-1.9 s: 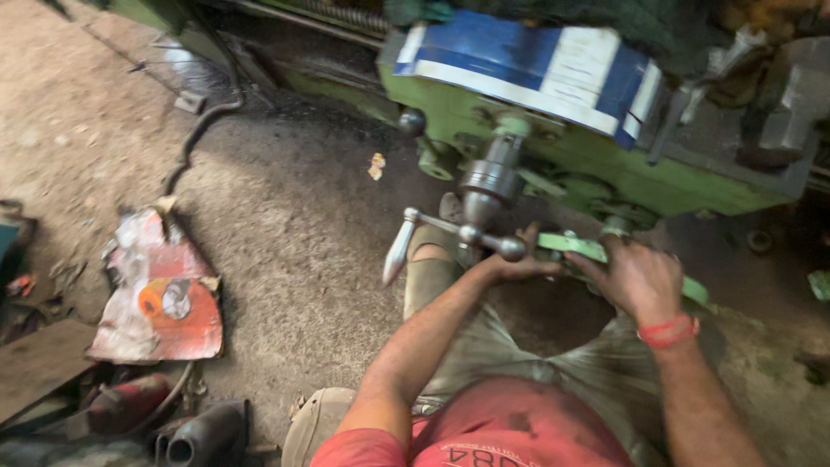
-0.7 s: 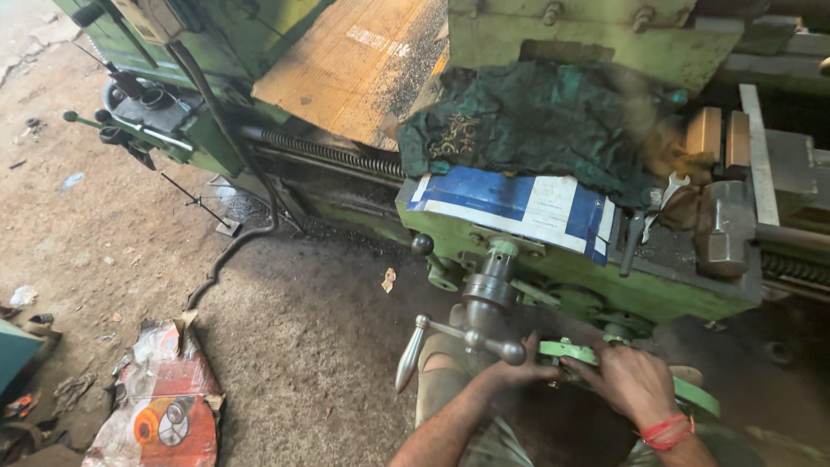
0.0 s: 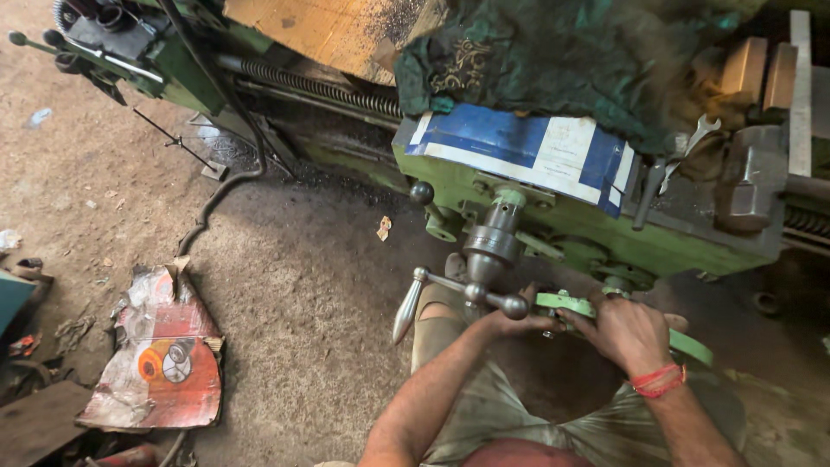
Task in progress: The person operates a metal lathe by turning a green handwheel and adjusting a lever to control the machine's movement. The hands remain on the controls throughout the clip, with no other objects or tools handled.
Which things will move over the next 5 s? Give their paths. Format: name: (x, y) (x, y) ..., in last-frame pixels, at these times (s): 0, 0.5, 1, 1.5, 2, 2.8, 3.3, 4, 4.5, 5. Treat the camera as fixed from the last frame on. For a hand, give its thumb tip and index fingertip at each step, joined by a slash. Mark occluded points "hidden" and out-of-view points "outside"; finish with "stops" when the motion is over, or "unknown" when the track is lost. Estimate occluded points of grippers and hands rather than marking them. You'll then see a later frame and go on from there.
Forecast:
green handwheel: (617, 323) (617, 323) (615, 323) (616, 323) (614, 326) (614, 327) (617, 324) (618, 326) (620, 325) (602, 331)
left hand: (555, 329)/(547, 289) (557, 332)/(550, 290) (556, 332)/(551, 288) (558, 334)/(552, 289) (555, 336)/(553, 291) (551, 332)/(554, 294) (536, 328)/(529, 318) (554, 348)/(524, 294) (543, 310)/(521, 284) (537, 313)/(519, 298)
right hand: (564, 316)/(594, 305) (561, 315)/(596, 311) (560, 316)/(592, 312) (557, 317)/(589, 313) (555, 318)/(588, 316) (552, 315)/(583, 310) (551, 312)/(583, 309) (545, 308)/(575, 306) (545, 301)/(567, 290) (610, 329)/(639, 314)

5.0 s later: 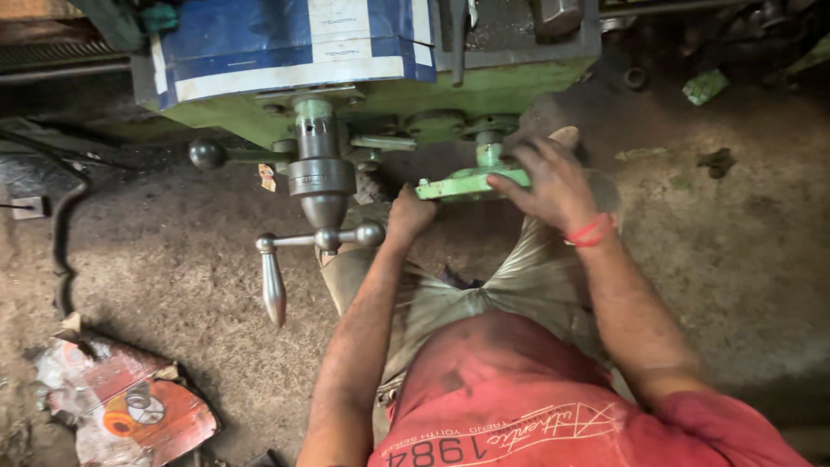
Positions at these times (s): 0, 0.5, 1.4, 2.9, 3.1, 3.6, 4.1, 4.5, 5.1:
left hand: (436, 194)/(416, 187) (434, 196)/(426, 177) (434, 205)/(425, 178) (434, 211)/(428, 176) (434, 211)/(428, 177) (438, 213)/(432, 181) (439, 210)/(434, 176) (440, 211)/(435, 181) (439, 206)/(442, 188)
right hand: (489, 181)/(511, 151) (495, 196)/(524, 163) (488, 197)/(521, 168) (483, 198)/(519, 167) (483, 199)/(519, 166) (484, 199)/(520, 168) (483, 195)/(518, 159) (481, 197)/(515, 163) (479, 198)/(488, 179)

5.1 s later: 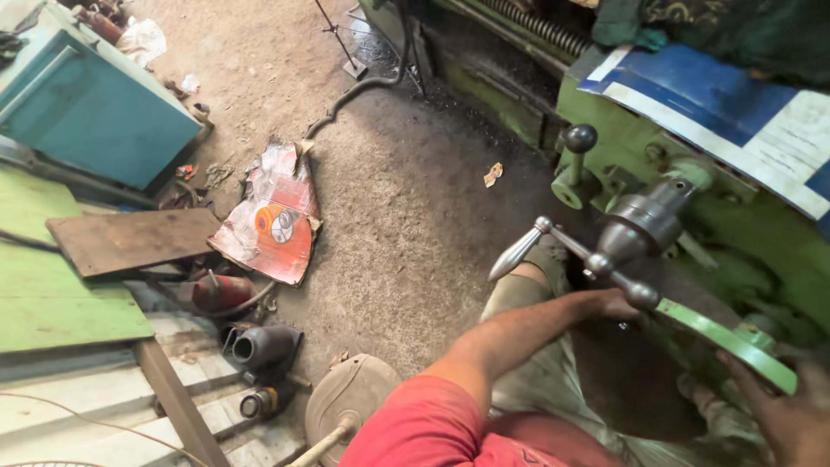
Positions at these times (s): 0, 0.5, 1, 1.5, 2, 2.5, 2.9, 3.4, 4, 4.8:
green handwheel: (739, 348) (756, 371) (763, 369) (759, 361) (758, 362) (763, 360) stops
left hand: (658, 330)/(674, 321) (658, 345)/(676, 330) (663, 347)/(686, 325) (660, 345)/(685, 324) (660, 345)/(679, 326) (654, 347)/(673, 334) (657, 347)/(673, 338) (661, 344)/(680, 324) (663, 343)/(682, 317) (659, 333)/(679, 313)
right hand: (725, 365)/(750, 361) (743, 373)/(816, 378) (752, 371)/(818, 379) (750, 368)/(824, 363) (741, 366)/(813, 369) (738, 361)/(805, 362) (735, 358)/(801, 363) (733, 354)/(804, 359) (731, 353)/(797, 359) (726, 348)/(794, 356)

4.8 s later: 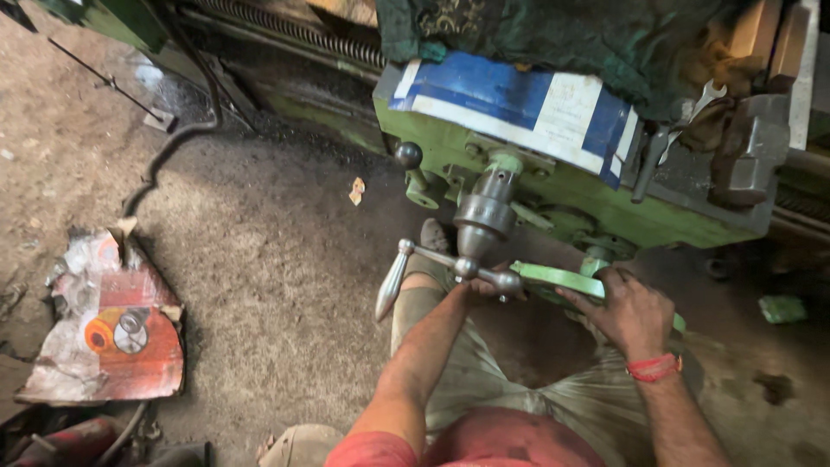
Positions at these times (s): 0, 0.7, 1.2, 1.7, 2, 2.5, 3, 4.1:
green handwheel: (589, 287) (591, 290) (589, 289) (585, 288) (582, 288) (581, 295) (607, 296) (601, 303)
left hand: (518, 292)/(527, 268) (519, 283)/(525, 261) (518, 269)/(523, 249) (520, 289)/(526, 271) (518, 298)/(521, 279) (512, 299)/(516, 278) (536, 291)/(531, 242) (559, 270)/(536, 272)
right hand: (562, 293)/(603, 281) (562, 295)/(605, 287) (560, 294)/(599, 282) (556, 293)/(595, 282) (545, 297)/(583, 283) (541, 300)/(582, 297) (558, 290)/(599, 286) (623, 328)/(656, 313)

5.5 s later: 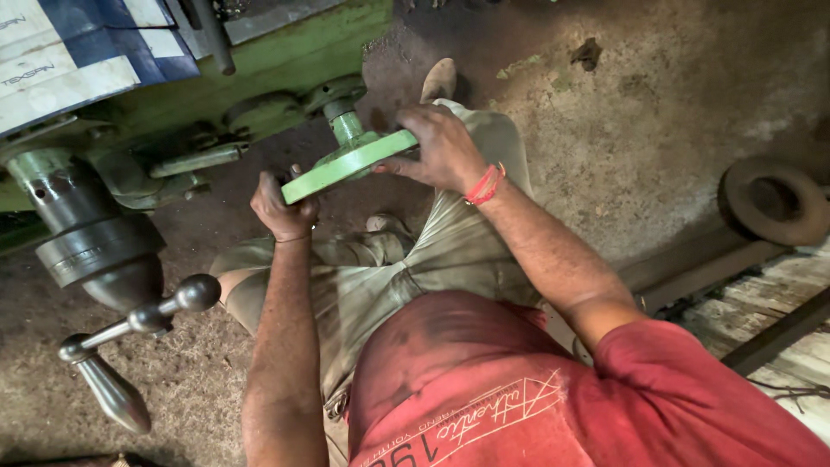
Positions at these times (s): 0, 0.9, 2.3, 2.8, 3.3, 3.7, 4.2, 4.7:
left hand: (296, 165)/(288, 183) (301, 164)/(294, 178) (308, 165)/(300, 180) (307, 167)/(299, 180) (307, 167)/(298, 181) (309, 165)/(299, 180) (280, 170)/(297, 173) (299, 172)/(289, 186)
right hand: (377, 172)/(400, 125) (384, 173)/(404, 123) (378, 170)/(401, 120) (375, 172)/(400, 122) (373, 172)/(398, 121) (372, 175)/(399, 120) (368, 168)/(389, 120) (349, 177)/(371, 131)

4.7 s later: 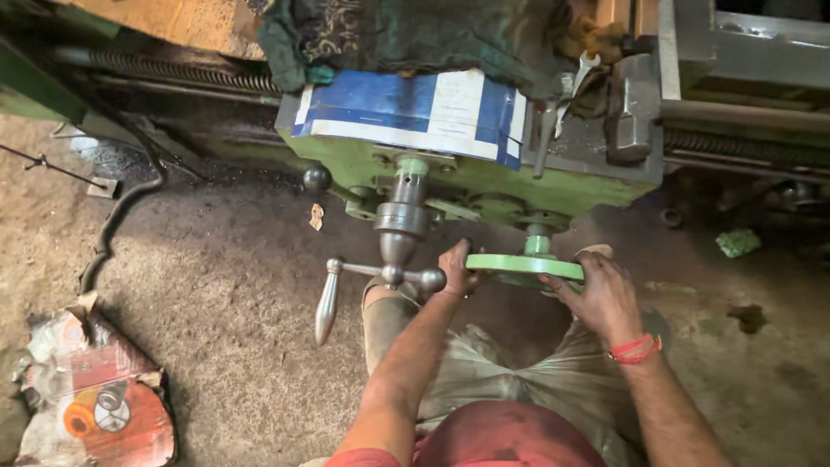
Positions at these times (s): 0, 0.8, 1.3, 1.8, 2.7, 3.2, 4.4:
green handwheel: (532, 266) (533, 266) (532, 264) (532, 264) (531, 264) (547, 268) (559, 268)
left hand: (484, 250)/(470, 254) (487, 251)/(471, 255) (488, 250)/(471, 254) (487, 249)/(471, 253) (484, 250)/(473, 248) (480, 259)/(492, 247) (472, 212)/(475, 242)
right hand: (545, 277)/(578, 259) (543, 278)/(569, 264) (542, 276)/(565, 261) (540, 276)/(564, 263) (536, 275)/(572, 256) (532, 277)/(576, 262) (525, 275)/(572, 262)

